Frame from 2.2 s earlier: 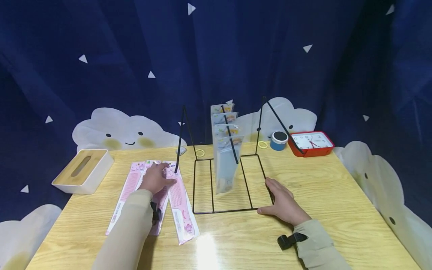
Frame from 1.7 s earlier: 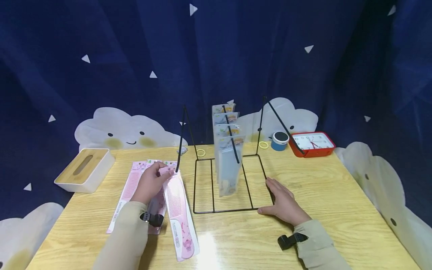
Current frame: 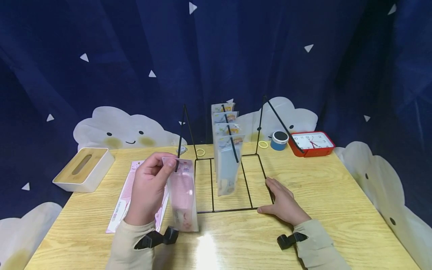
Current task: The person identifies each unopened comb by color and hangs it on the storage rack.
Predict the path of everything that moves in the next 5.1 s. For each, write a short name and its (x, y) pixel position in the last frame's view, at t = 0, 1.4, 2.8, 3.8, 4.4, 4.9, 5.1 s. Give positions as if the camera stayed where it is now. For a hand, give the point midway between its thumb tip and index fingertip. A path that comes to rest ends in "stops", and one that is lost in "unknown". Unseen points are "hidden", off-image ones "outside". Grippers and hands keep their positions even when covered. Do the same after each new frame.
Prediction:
pink comb in clear packaging: (182, 195) (190, 145) (191, 139) stops
pink comb in clear packaging: (161, 210) (161, 210) (161, 210) (167, 207) (171, 216) (175, 218) (178, 212)
left hand: (177, 158) (184, 112) (168, 146) (174, 169) (173, 171) (170, 170) (169, 169)

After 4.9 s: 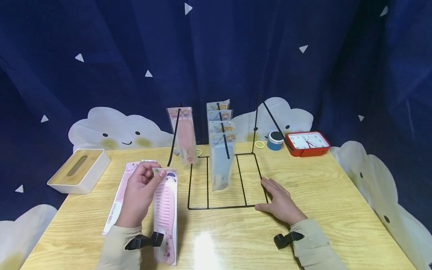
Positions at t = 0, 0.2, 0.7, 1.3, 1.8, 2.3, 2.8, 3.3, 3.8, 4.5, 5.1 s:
pink comb in clear packaging: (166, 214) (168, 208) (167, 202) (173, 199) (178, 181) (185, 164) (185, 152) (186, 146) stops
pink comb in clear packaging: hidden hidden hidden hidden hidden hidden hidden hidden hidden (147, 181) (150, 205)
left hand: (165, 169) (164, 169) (166, 167) (169, 161) (171, 149) (176, 131) (178, 121) (178, 117) (166, 121) (149, 151) (156, 169)

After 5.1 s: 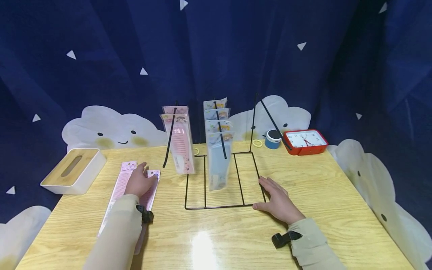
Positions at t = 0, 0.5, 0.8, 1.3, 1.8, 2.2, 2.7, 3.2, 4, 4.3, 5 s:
pink comb in clear packaging: (146, 205) (153, 221) (156, 220) (170, 213) (170, 208) (176, 194) (179, 182) (181, 164) (180, 157) stops
pink comb in clear packaging: (117, 195) (117, 195) (117, 195) (117, 195) (117, 195) (117, 195) (117, 195) (117, 195) (117, 195) (117, 195) (132, 202)
left hand: (152, 169) (161, 176) (160, 170) (162, 171) (159, 165) (162, 157) (165, 146) (168, 131) (142, 137) (136, 153) (135, 176)

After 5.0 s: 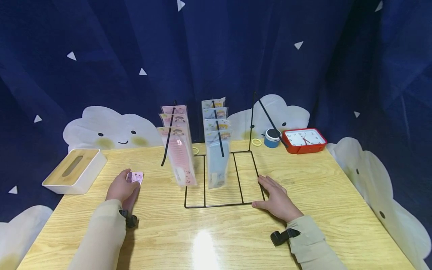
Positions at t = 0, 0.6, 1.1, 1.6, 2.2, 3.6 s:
pink comb in clear packaging: (131, 200) (134, 214) (136, 215) (149, 209) (166, 202) hidden
left hand: (135, 176) (143, 183) (147, 171) (155, 168) (163, 164) unknown

